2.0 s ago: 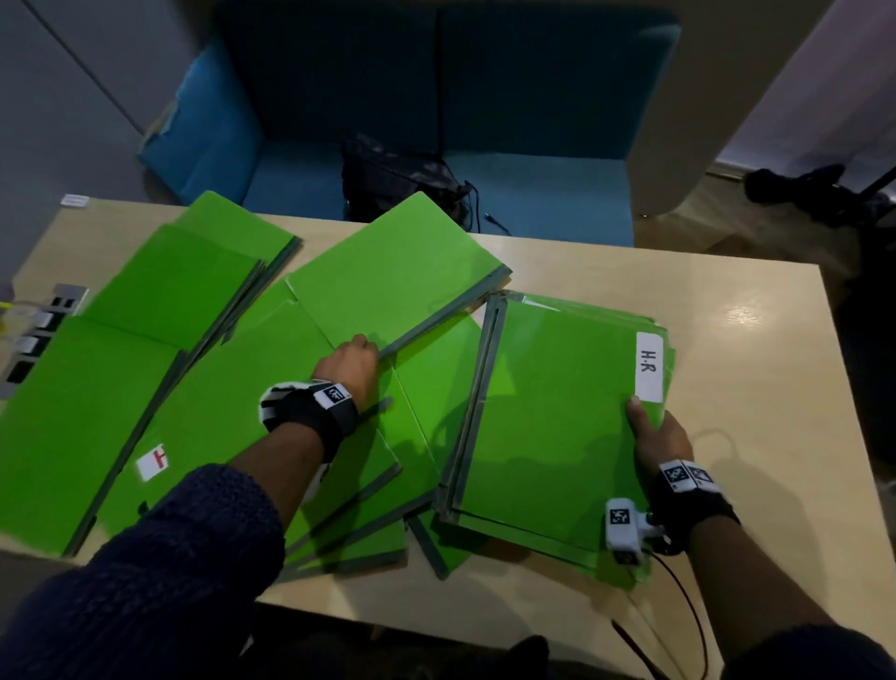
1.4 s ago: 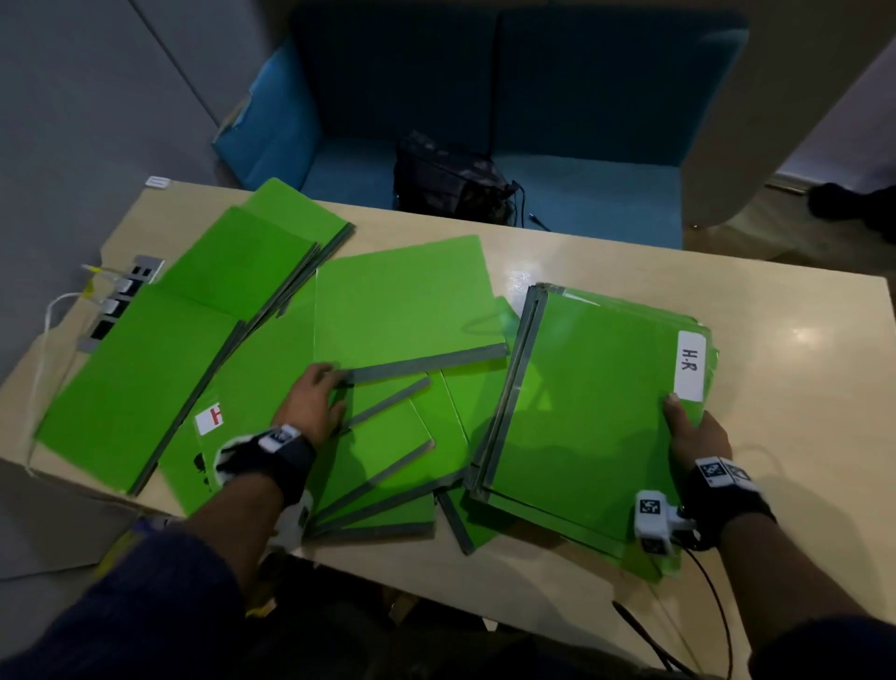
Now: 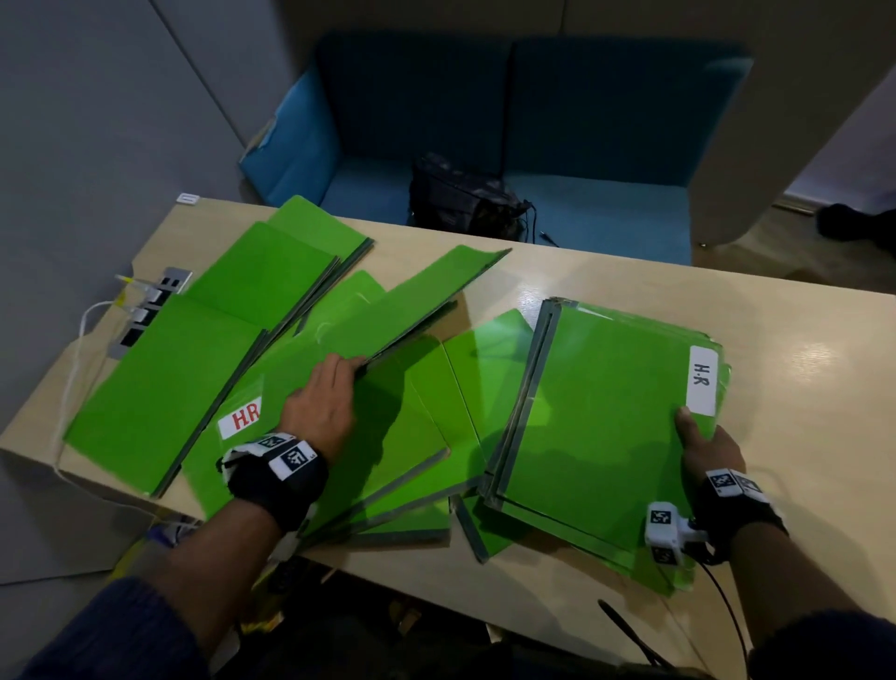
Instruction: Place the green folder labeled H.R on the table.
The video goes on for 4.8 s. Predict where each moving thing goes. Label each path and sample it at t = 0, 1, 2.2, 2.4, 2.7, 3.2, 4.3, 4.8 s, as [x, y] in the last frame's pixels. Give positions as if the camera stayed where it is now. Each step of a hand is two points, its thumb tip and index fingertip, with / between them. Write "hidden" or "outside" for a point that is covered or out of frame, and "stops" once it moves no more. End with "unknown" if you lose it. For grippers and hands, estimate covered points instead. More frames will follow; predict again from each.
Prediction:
stack of green folders: [609, 435] [626, 423] [620, 439] [609, 443] [613, 421] [619, 424] [653, 439] [647, 466]
plain green folders with grey spines: [375, 325] [477, 441] [609, 437] [600, 436] [610, 414] [618, 417] hidden hidden
green folder with red H.R. label: [343, 442] [343, 442] [343, 442] [343, 442] [333, 430] [313, 441] [600, 459] [585, 392]
left hand: [343, 386]/[358, 360] [414, 423]/[358, 423] [532, 406]/[518, 364] [485, 391]/[478, 356] [352, 420]/[342, 393] [407, 531]/[401, 467] [508, 481]/[522, 478] [509, 430]/[480, 392]
right hand: [681, 406]/[684, 428] [682, 406]/[683, 426] [687, 411]/[682, 426] [689, 421]/[683, 431] [692, 397]/[682, 413] [689, 396]/[694, 418] [719, 419]/[714, 439] [719, 423]/[706, 432]

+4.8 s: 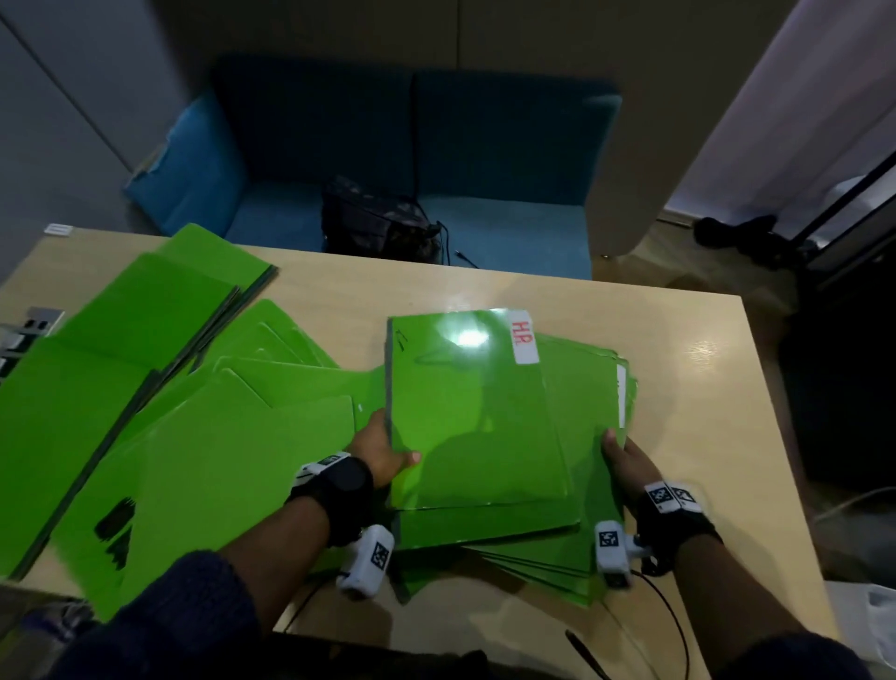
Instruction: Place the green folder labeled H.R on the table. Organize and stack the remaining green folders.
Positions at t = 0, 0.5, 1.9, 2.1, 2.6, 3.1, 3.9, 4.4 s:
stack of green folders: [553, 470] [526, 464] [597, 463] [588, 464] [580, 458] [499, 416] [481, 415] [484, 418]
green folder with red H.R. label: [473, 409] [525, 455] [599, 456] [590, 455] [582, 453] [499, 415] [476, 419] [478, 422]
green folder labeled SECURITY: [391, 380] [391, 380] [485, 366] [479, 359] [479, 334] [271, 364] [205, 512] [179, 500]
left hand: [421, 452]/[392, 415] [460, 479]/[438, 414] [433, 453]/[463, 384] [447, 377]/[402, 361] [428, 336]/[411, 326] [215, 410]/[216, 418] [185, 556]/[152, 610] [146, 534]/[94, 541]
right hand: [607, 423]/[601, 431] [597, 428]/[593, 441] [667, 438]/[670, 447] [660, 442]/[664, 449] [646, 436]/[649, 450] [549, 386]/[556, 391] [524, 394]/[542, 418] [524, 401]/[541, 424]

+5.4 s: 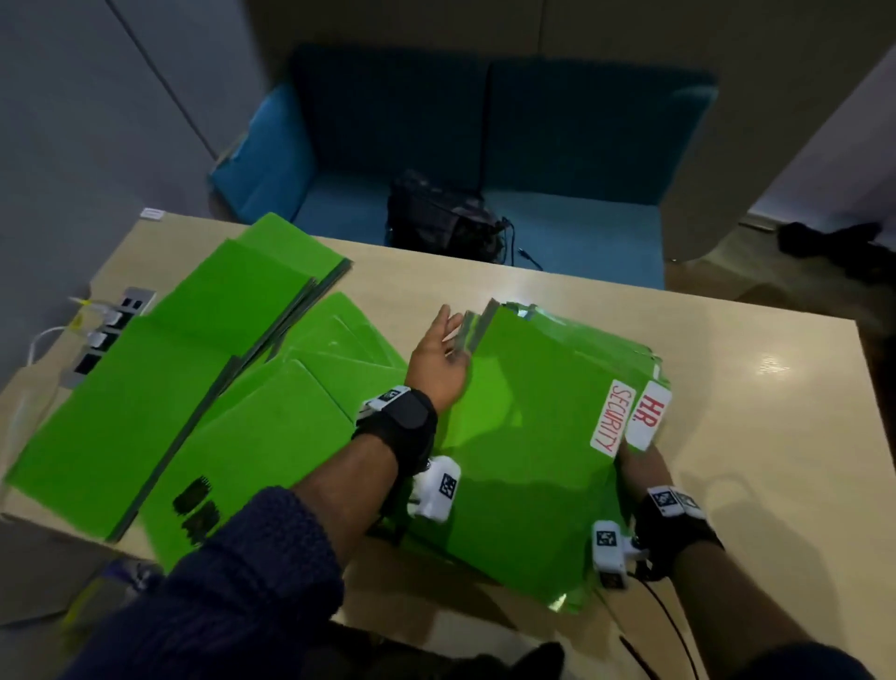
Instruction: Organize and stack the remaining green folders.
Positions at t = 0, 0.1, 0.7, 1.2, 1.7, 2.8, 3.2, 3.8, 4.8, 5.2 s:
stack of green folders: [546, 446] [545, 449] [546, 450] [551, 448] [553, 449] [547, 453] [561, 478] [551, 456] stops
green folder labeled SECURITY: [525, 451] [526, 466] [543, 461] [547, 459] [549, 458] [542, 458] [562, 485] hidden hidden hidden
green folder with black scribbles: [259, 463] [259, 463] [261, 473] [290, 459] [319, 452] [325, 350] [463, 305] [547, 434] [558, 436] [558, 437]
plain green folders with grey spines: hidden hidden hidden hidden hidden [216, 506] [216, 506] [216, 506] [196, 450] [214, 444]
left hand: [466, 352]/[450, 312] [469, 382]/[456, 363] [369, 421]/[348, 385] [249, 512]/[178, 576] [223, 498]/[156, 469] [296, 429]/[269, 423] [387, 380]/[379, 338] [473, 468]/[463, 399] [325, 486]/[332, 447] [321, 487]/[325, 434]
right hand: [611, 430]/[611, 441] [619, 427]/[613, 441] [597, 428]/[620, 454] [598, 428]/[622, 461] [598, 430]/[621, 462] [599, 431]/[619, 456] [601, 429]/[616, 453] [644, 417]/[621, 445] [601, 425]/[613, 451] [600, 425]/[617, 456]

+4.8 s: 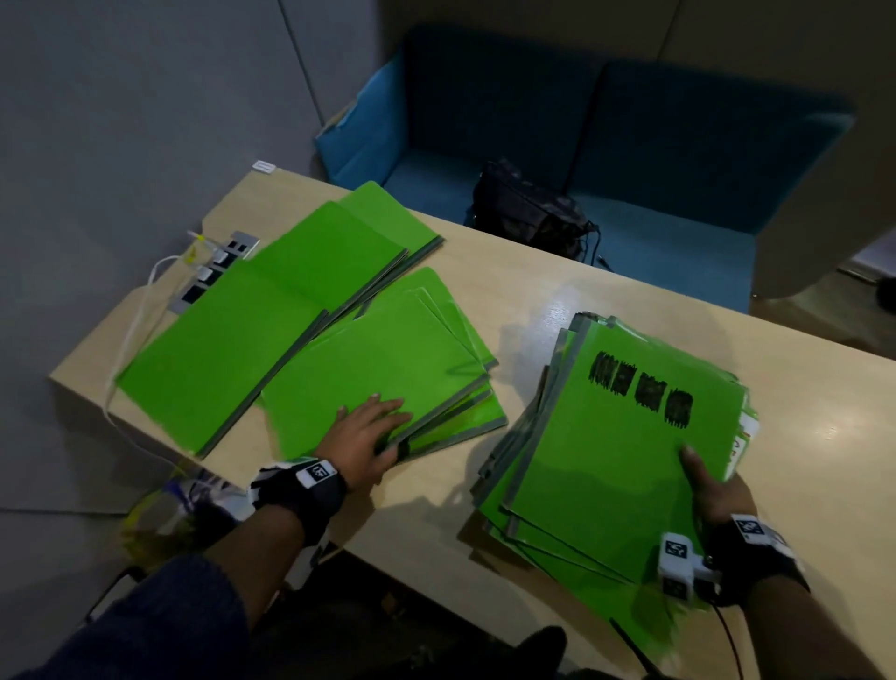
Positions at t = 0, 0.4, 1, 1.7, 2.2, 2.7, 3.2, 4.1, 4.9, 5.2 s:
stack of green folders: [619, 463] [615, 464] [643, 464] [618, 471] [616, 468] [615, 449] [606, 433] [608, 440] [622, 431] [618, 447]
green folder with black scribbles: [623, 449] [622, 450] [645, 428] [644, 454] hidden hidden hidden hidden hidden hidden
plain green folders with grey spines: [371, 376] [367, 377] [627, 448] [622, 400] [660, 449] [624, 440] [603, 421] [612, 419] hidden hidden
plain green folders with grey spines: [441, 386] [441, 386] [441, 386] [441, 386] [441, 386] [399, 381] [369, 352] [411, 333] [640, 400] [549, 422]
left hand: [399, 447]/[409, 411] [390, 448]/[401, 399] [478, 434]/[495, 437] [489, 378]/[483, 349] [538, 410]/[532, 381] [442, 466]/[426, 405] [384, 440]/[406, 404] [440, 396]/[444, 385] [510, 384]/[538, 384] [438, 407]/[477, 364]
right hand: [687, 444]/[689, 473] [686, 444]/[692, 479] [684, 447]/[686, 466] [698, 451]/[691, 468] [704, 450]/[691, 472] [683, 436]/[683, 448] [674, 412]/[675, 439] [673, 420]/[676, 450] [682, 420]/[687, 443] [705, 418]/[692, 447]

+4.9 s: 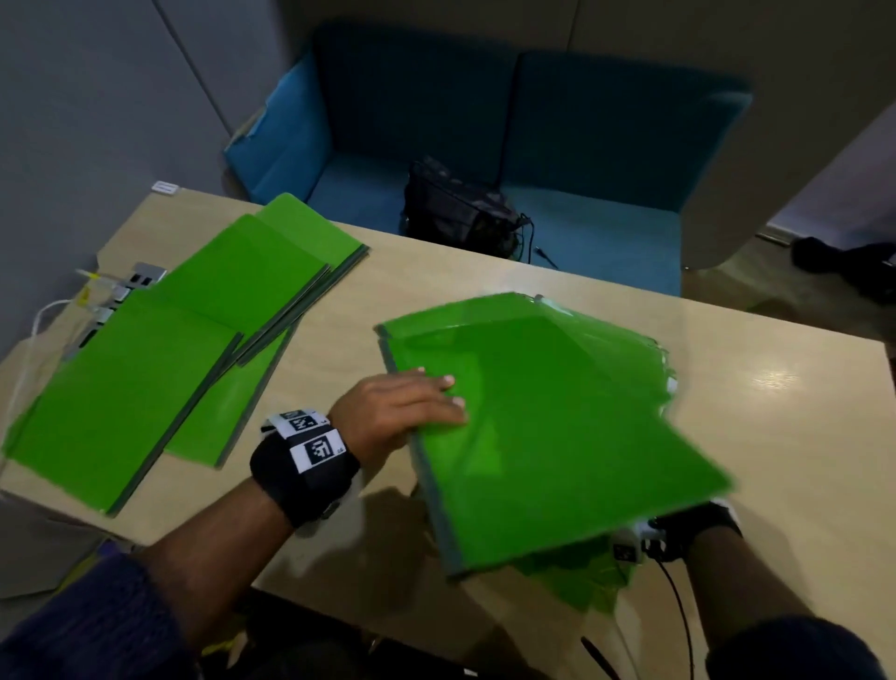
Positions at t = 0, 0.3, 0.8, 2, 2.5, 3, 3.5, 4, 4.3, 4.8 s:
stack of green folders: [567, 428] [565, 444] [560, 451] [447, 417] [444, 419] [441, 415] [443, 416] [442, 417] [461, 427] [446, 430]
plain green folders with grey spines: [539, 437] [479, 445] [487, 414] [402, 389] [387, 381] [383, 365] [391, 360] [391, 364] [425, 366] hidden
plain green folder with grey spine: [122, 398] [122, 398] [122, 398] [126, 391] [138, 368] [219, 291] [223, 293] [240, 249] [366, 378] [414, 401]
left hand: [436, 408]/[462, 406] [375, 433]/[410, 383] [414, 378]/[408, 370] [188, 437]/[150, 407] [171, 409]/[185, 386] [250, 342]/[248, 329] [223, 379]/[250, 316] [162, 312]/[191, 266] [277, 320]/[306, 331] [349, 367]/[339, 353]
right hand: [621, 412]/[630, 431] [641, 407]/[635, 434] [645, 412]/[640, 437] [489, 384]/[499, 379] [486, 381]/[498, 381] [481, 383]/[497, 380] [487, 383]/[497, 377] [481, 380]/[495, 378] [505, 355]/[508, 382] [520, 365]/[519, 379]

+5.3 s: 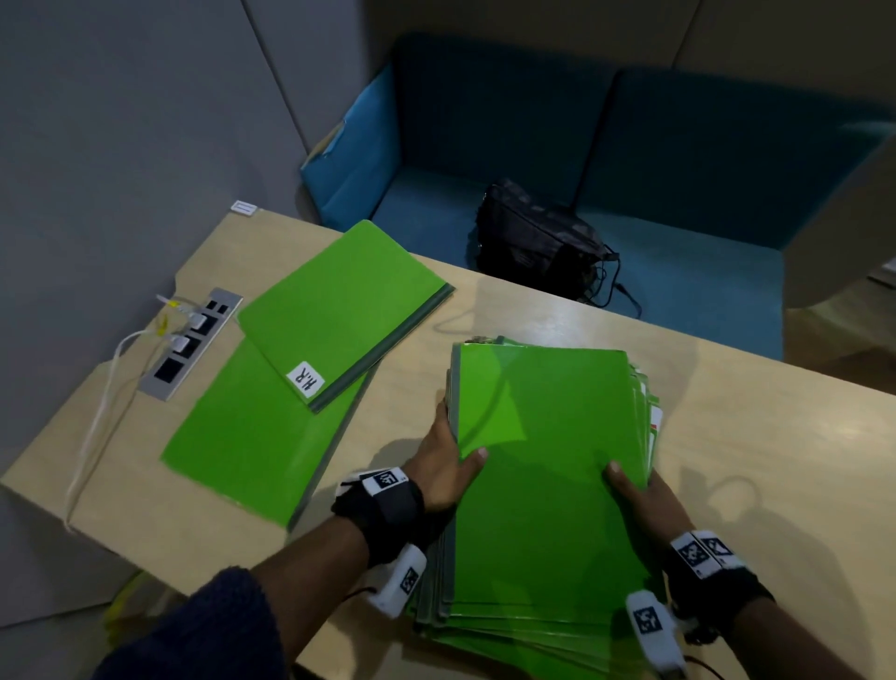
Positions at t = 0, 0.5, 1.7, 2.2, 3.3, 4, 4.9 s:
stack of green folders: [539, 494] [541, 494] [540, 492] [541, 493] [539, 498] [532, 509] [663, 424]
green folder with small H.R label: [344, 311] [323, 329] [214, 471] [211, 463] [380, 400] [533, 568] hidden
plain green folder with grey spine: [263, 432] [263, 432] [191, 498] [190, 498] hidden hidden hidden
left hand: [487, 447]/[450, 394] [317, 414]/[316, 413] [279, 539]/[312, 465] [263, 522]/[292, 464] [271, 444]/[312, 389] [402, 424]/[428, 434] [542, 471]/[529, 382]
right hand: [603, 460]/[608, 457] [604, 461]/[607, 461] [602, 460]/[607, 463] [602, 462]/[605, 466] [601, 459]/[605, 462] [630, 455]/[622, 460] [718, 523]/[770, 430]

